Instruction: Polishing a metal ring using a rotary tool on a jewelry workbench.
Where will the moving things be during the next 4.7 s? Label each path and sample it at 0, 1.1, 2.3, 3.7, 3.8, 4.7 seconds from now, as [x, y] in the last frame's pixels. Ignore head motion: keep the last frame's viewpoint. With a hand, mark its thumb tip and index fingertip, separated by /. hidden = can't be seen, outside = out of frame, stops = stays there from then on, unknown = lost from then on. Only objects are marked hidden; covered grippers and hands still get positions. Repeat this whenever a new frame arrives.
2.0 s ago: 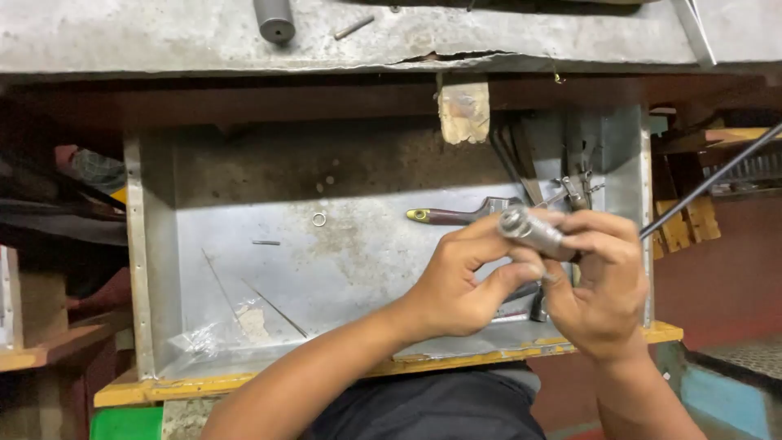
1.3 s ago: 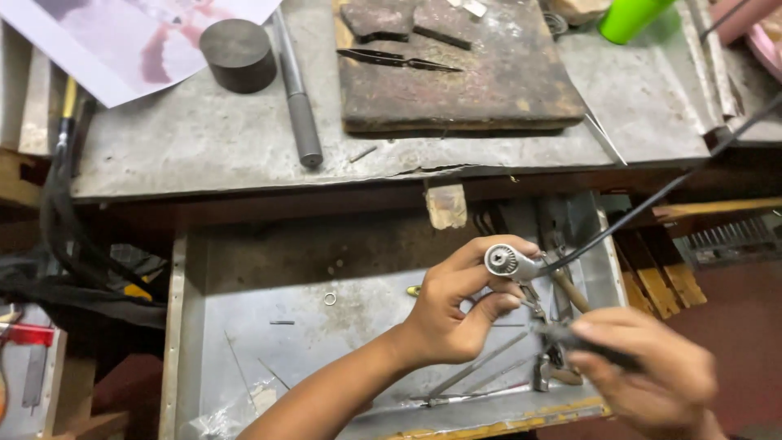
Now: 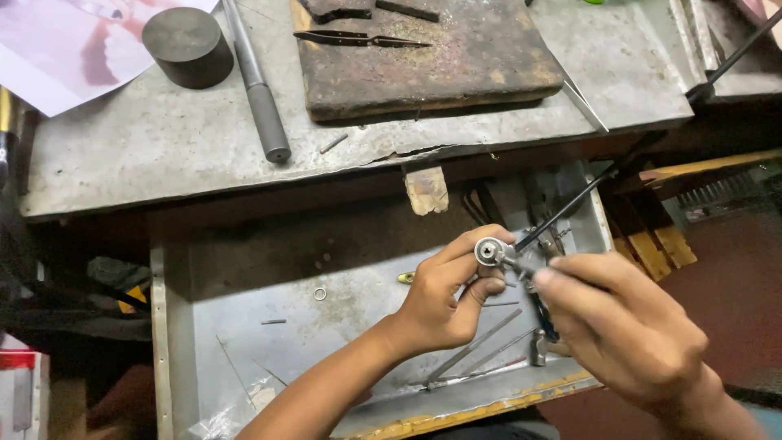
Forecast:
silver rotary tool handpiece: [499, 255] [539, 287] [543, 290] [535, 297] [531, 297] [488, 351]
black-handled chuck key: [538, 279] [597, 295] [602, 309] [583, 311] [578, 313] [474, 313]
thin sanding bit with sandpaper: [486, 252] [488, 282] [482, 274] [474, 263] [456, 249] [491, 284]
left hand: [499, 275]/[495, 281] [481, 276]/[481, 288] [505, 303]/[485, 255] [461, 260]/[463, 258] [444, 245]/[448, 244] [482, 269]/[479, 270]
right hand: [552, 299]/[543, 279] [537, 306]/[579, 310] [537, 311]/[579, 322] [527, 314]/[569, 329] [522, 316]/[563, 329] [518, 293]/[502, 281]

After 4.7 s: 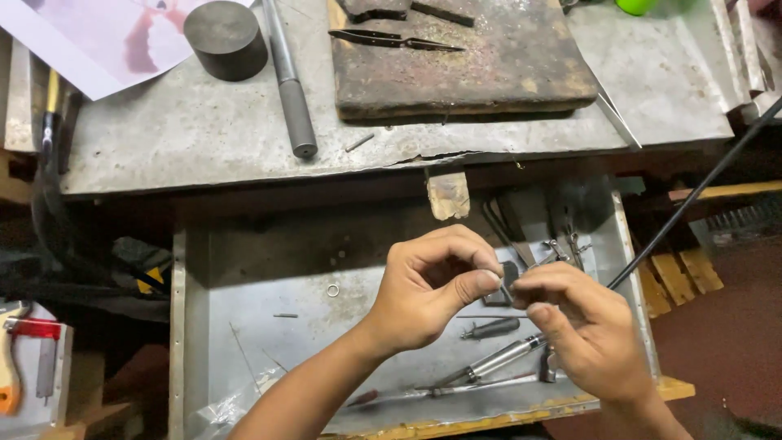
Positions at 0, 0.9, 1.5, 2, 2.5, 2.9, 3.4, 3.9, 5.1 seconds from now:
silver rotary tool handpiece: [503, 357] [503, 357] [503, 357] [503, 357] [503, 357] [503, 357] [503, 357] [503, 357] [564, 320]
thin sanding bit with sandpaper: [506, 292] [501, 312] [507, 307] [507, 302] [512, 292] hidden hidden hidden [512, 311]
left hand: [498, 276]/[495, 277] [501, 292]/[498, 295] [501, 298]/[513, 289] [499, 293]/[509, 268] [509, 292]/[511, 280] [516, 301]/[485, 315] [515, 312]/[490, 312] [512, 311]/[522, 309] [502, 309]/[505, 314]
right hand: [533, 304]/[517, 290] [505, 310]/[498, 322] [519, 305]/[513, 322] [517, 301]/[509, 308] [526, 289]/[527, 286] [534, 285]/[519, 319] [536, 287]/[530, 324] [515, 340]/[507, 317] [547, 334]/[553, 298]

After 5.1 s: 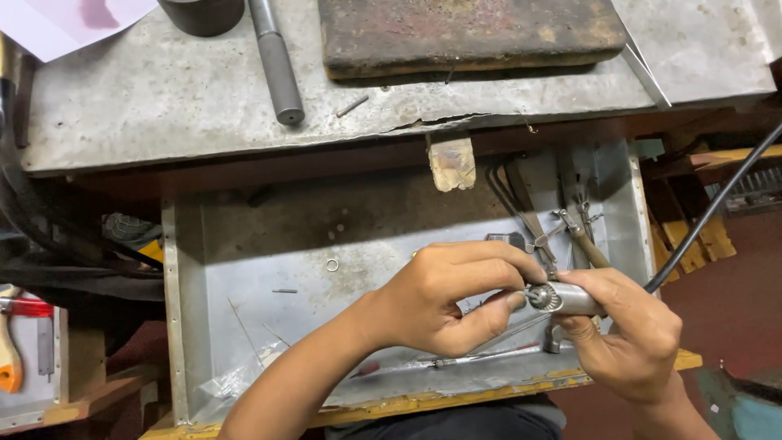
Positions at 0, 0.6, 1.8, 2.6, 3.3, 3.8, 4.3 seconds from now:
silver rotary tool handpiece: [577, 299] [565, 289] [516, 255] [514, 255] [520, 254] [524, 250] [570, 339]
black-handled chuck key: hidden hidden [570, 299] [582, 308] [570, 294] [603, 302] hidden
thin sanding bit with sandpaper: [523, 292] [517, 278] [491, 254] [489, 254] [500, 259] [512, 252] hidden
left hand: [513, 294]/[516, 299] [522, 287]/[526, 260] [502, 263]/[513, 242] [503, 262]/[488, 257] [515, 267]/[510, 247] [522, 262]/[518, 245] [555, 372]/[571, 349]
right hand: [559, 315]/[566, 276] [548, 304]/[558, 266] [590, 318]/[594, 300] [569, 322]/[560, 304] [583, 314]/[576, 270] [607, 315]/[601, 282] [601, 309]/[564, 298]

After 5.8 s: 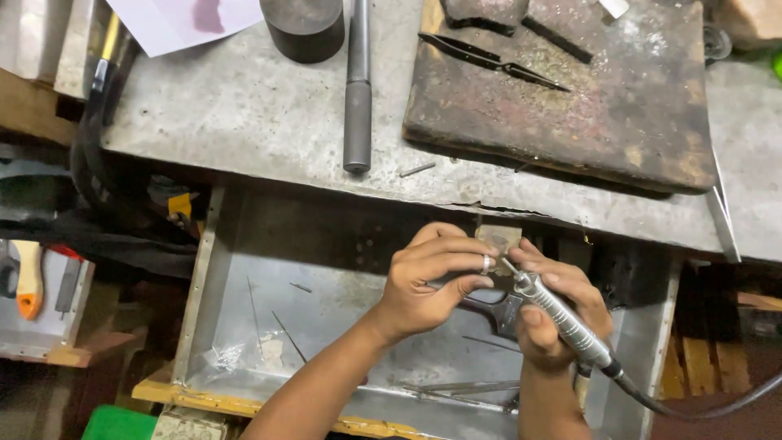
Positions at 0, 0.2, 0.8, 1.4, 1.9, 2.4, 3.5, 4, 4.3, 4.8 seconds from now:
silver rotary tool handpiece: [565, 320] [559, 322] [546, 323] [539, 325] [537, 328] [538, 326] stops
thin sanding bit with sandpaper: [508, 265] [504, 270] [494, 272] [490, 276] [486, 283] [486, 282] [481, 281] [486, 272] [479, 279] [484, 272]
left hand: [495, 286]/[491, 266] [490, 274]/[490, 266] [486, 276]/[485, 271] [484, 277]/[483, 272] [484, 276]/[483, 271] [481, 275]/[481, 269] stops
right hand: [533, 309]/[546, 281] [526, 310]/[542, 280] [512, 316]/[529, 283] [507, 316]/[525, 288] [503, 322]/[521, 292] [509, 321]/[523, 290] [501, 319]/[518, 288] [502, 314]/[520, 285] stops

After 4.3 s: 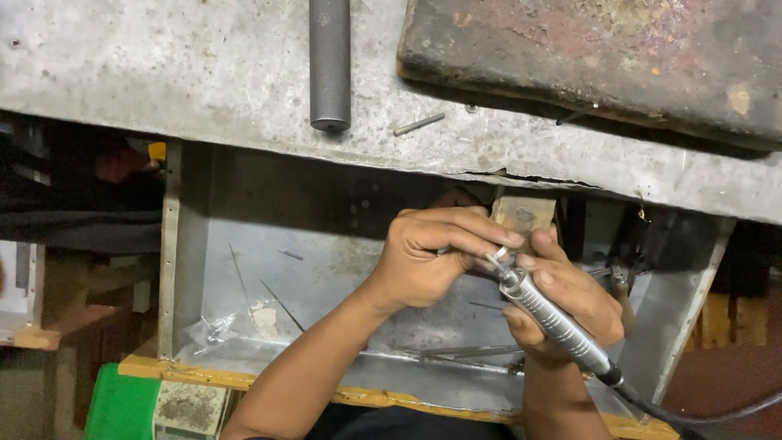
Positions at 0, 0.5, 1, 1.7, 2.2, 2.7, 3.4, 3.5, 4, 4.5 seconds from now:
silver rotary tool handpiece: [556, 323] [560, 318] [564, 318] [579, 320] [563, 320] [557, 325] stops
thin sanding bit with sandpaper: [495, 262] [502, 253] [506, 253] [522, 261] [504, 257] [496, 266] [501, 263] [503, 255] [499, 263] [495, 263]
right hand: [516, 308]/[540, 273] [517, 303]/[545, 270] [521, 302]/[548, 271] [544, 324]/[567, 276] [515, 309]/[544, 278] [502, 311]/[536, 283] stops

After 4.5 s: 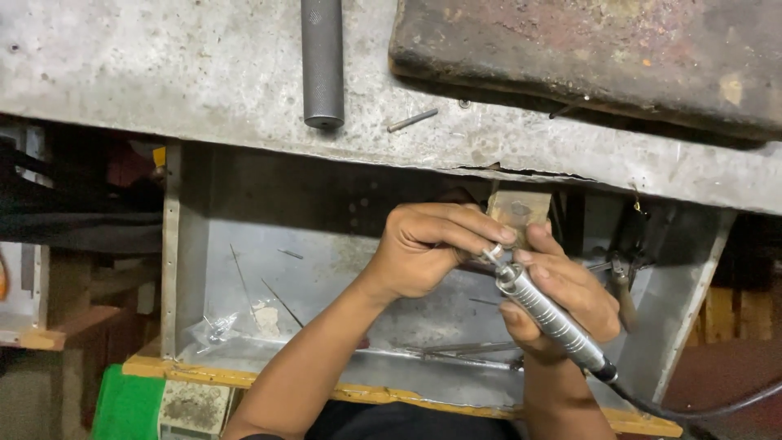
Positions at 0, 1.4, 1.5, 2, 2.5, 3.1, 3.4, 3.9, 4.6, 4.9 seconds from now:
silver rotary tool handpiece: [552, 318] [547, 320] [551, 319] [551, 317] [555, 314] [558, 313] [548, 318] [552, 316] [577, 311] [553, 323]
thin sanding bit with sandpaper: [492, 258] [484, 263] [492, 259] [494, 257] [497, 250] [500, 248] [487, 259] [492, 255] [522, 246] [489, 264]
left hand: [495, 260]/[492, 258] [495, 264]/[492, 260] [493, 263]/[490, 260] [492, 260]/[489, 256] [490, 260]/[489, 260] [489, 259]/[488, 259] [490, 257]/[489, 258] [489, 259]/[488, 259] [493, 277]/[494, 258] [490, 266]/[491, 261]
right hand: [501, 303]/[532, 273] [491, 304]/[522, 278] [495, 302]/[526, 275] [498, 301]/[530, 274] [501, 299]/[533, 271] [504, 297]/[538, 270] [494, 299]/[526, 276] [497, 299]/[531, 273] [525, 311]/[560, 268] [496, 309]/[531, 282]

